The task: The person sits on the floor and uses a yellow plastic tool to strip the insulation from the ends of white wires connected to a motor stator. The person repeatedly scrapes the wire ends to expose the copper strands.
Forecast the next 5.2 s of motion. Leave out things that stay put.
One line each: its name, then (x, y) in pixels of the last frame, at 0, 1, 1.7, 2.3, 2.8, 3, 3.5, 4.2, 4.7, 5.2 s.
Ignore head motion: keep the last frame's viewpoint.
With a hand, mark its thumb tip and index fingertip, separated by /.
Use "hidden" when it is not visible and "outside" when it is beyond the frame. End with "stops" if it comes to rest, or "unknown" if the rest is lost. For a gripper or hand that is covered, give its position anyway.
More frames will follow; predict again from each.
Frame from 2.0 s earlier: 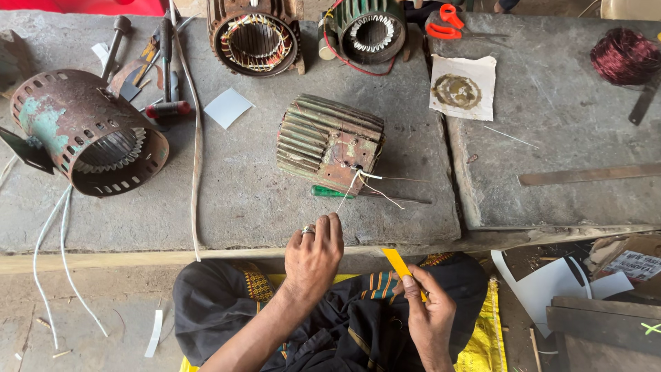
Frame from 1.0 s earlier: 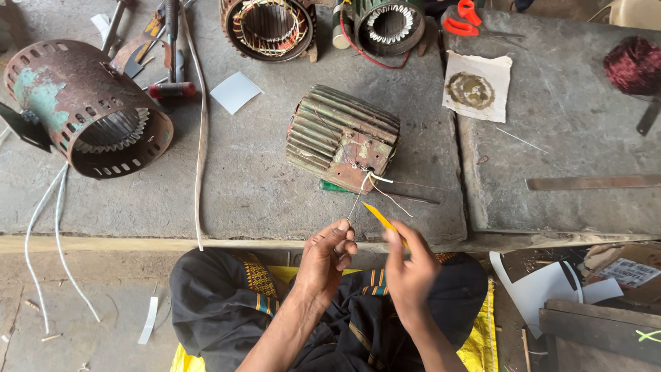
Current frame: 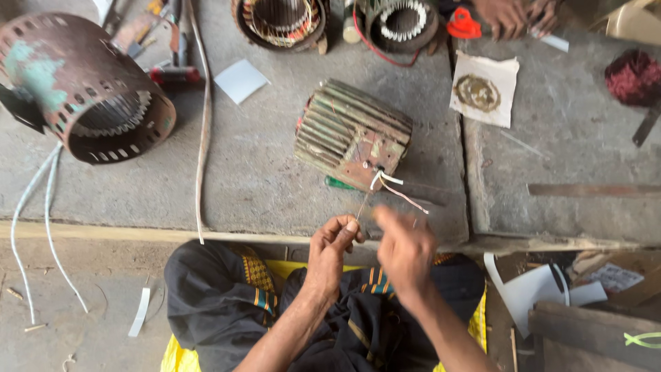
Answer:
yellow flat scraper blade: hidden (373, 190) (367, 209) (361, 226) (359, 225) (428, 224) (410, 238) (372, 202) (397, 217) (392, 221)
left hand: (354, 224)/(360, 229) (354, 225)/(360, 231) (356, 224)/(361, 229) (356, 231)/(359, 233) (358, 229)/(361, 233) (366, 239)/(355, 236) (379, 235)/(361, 232) (361, 234)/(358, 240) (366, 235)/(365, 242) (370, 231)/(369, 239)
right hand: (396, 215)/(382, 202) (396, 213)/(384, 198) (392, 223)/(378, 210) (389, 229)/(378, 217) (392, 232)/(385, 218) (432, 240)/(432, 227) (421, 250)/(422, 238) (391, 218)/(388, 206) (406, 229)/(407, 218) (402, 232)/(403, 220)

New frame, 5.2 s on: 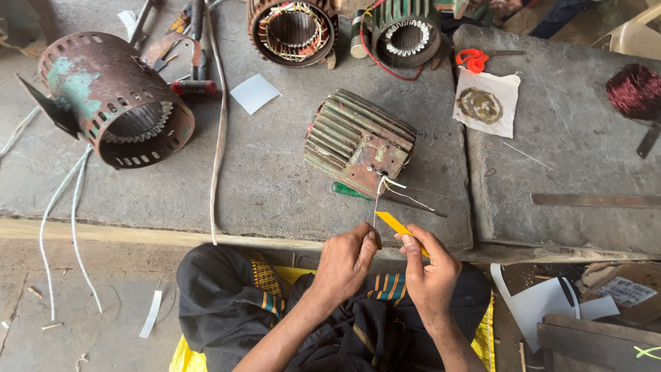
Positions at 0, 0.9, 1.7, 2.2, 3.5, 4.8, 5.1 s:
yellow flat scraper blade: (396, 225) (363, 224) (357, 231) (451, 265) (365, 209) (430, 240) (422, 239)
left hand: (374, 235)/(373, 243) (362, 233)/(366, 246) (360, 235)/(362, 251) (358, 236)/(363, 254) (358, 238)/(361, 255) (352, 238)/(364, 235) (359, 234)/(370, 235)
right hand: (405, 236)/(405, 225) (389, 232)/(382, 221) (385, 234)/(377, 221) (443, 261)/(440, 253) (380, 220)/(379, 218) (430, 249)/(425, 240) (424, 249)/(418, 240)

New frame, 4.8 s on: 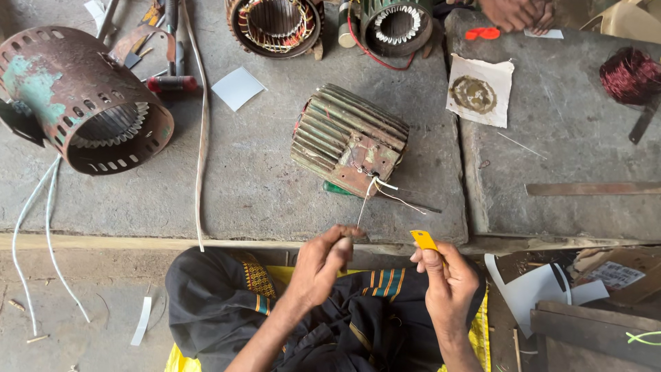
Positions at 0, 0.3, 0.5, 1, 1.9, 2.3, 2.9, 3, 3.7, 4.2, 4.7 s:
yellow flat scraper blade: (426, 242) (418, 240) (395, 226) (366, 235) (370, 216) (371, 208) (379, 208) (381, 205) (372, 200) (353, 229) (411, 235)
right hand: (426, 251)/(421, 241) (421, 251)/(414, 242) (404, 237)/(398, 229) (390, 230)/(377, 219) (389, 229)/(375, 216) (389, 225)/(379, 208) (392, 216)/(392, 205) (392, 213)/(390, 203) (386, 209)/(380, 201) (376, 227)/(368, 220) (393, 239)/(397, 230)

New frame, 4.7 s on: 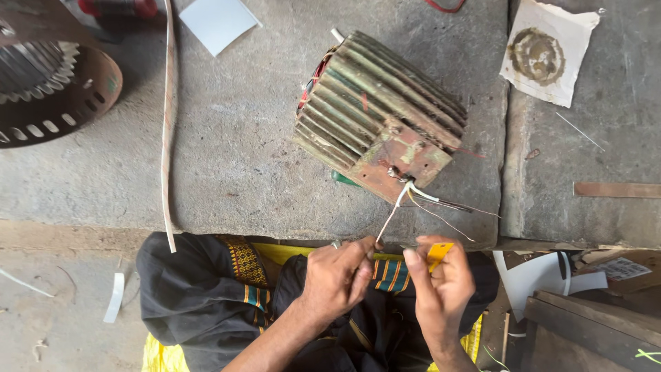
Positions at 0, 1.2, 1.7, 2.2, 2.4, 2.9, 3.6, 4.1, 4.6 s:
yellow flat scraper blade: (439, 252) (441, 236) (421, 235) (398, 233) (375, 253) (401, 216) (371, 251) (397, 216) (377, 258)
white-sleeved stator lead wire: (395, 210) (412, 206) (392, 212) stops
right hand: (414, 254)/(421, 242) (403, 228)/(406, 221) (421, 228)/(427, 221) (415, 237)/(406, 234) (408, 248)/(400, 243) (416, 237)/(408, 230) (402, 247)/(392, 240) (412, 235)/(404, 226) (408, 253)/(397, 242)

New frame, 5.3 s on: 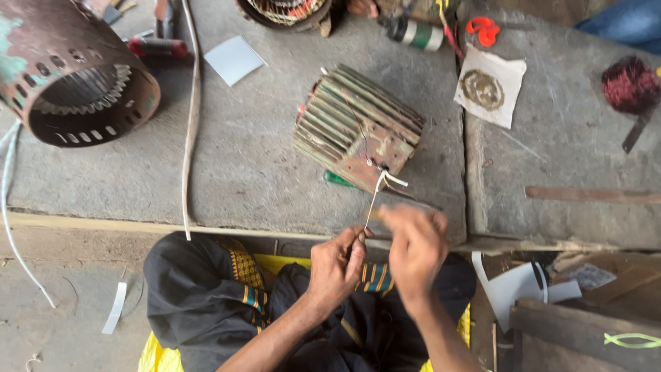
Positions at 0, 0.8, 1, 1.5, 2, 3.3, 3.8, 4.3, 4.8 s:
yellow flat scraper blade: (377, 214) (406, 234) (422, 254) (422, 261) (414, 262) hidden (365, 214) (379, 187) (364, 219)
white-sleeved stator lead wire: (374, 197) (372, 194) (379, 190) stops
left hand: (360, 240)/(365, 231) (360, 243)/(365, 229) (363, 250)/(344, 215) (346, 226)/(355, 200) (352, 212)/(359, 211) (363, 222)/(372, 225) (361, 222)/(372, 229) (361, 227)/(371, 234) (359, 226)/(369, 234)
right hand: (394, 218)/(383, 209) (416, 237)/(416, 230) (426, 258)/(427, 251) (426, 267)/(426, 258) (418, 268)/(417, 259) (396, 211)/(383, 197) (392, 218)/(379, 208) (398, 203)/(389, 195) (387, 218)/(376, 211)

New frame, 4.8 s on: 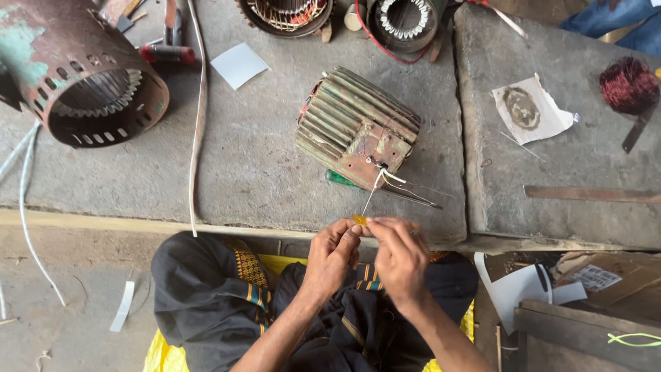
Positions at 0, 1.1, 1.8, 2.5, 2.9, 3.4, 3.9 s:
yellow flat scraper blade: (360, 220) (374, 194) (367, 212) (360, 231) (368, 230) (429, 254) (372, 199)
right hand: (383, 219)/(373, 212) (391, 206)/(382, 203) (384, 210)/(376, 204) (386, 226)/(374, 221) (393, 231)/(386, 226) (450, 275)/(440, 262) (397, 211)/(395, 203)

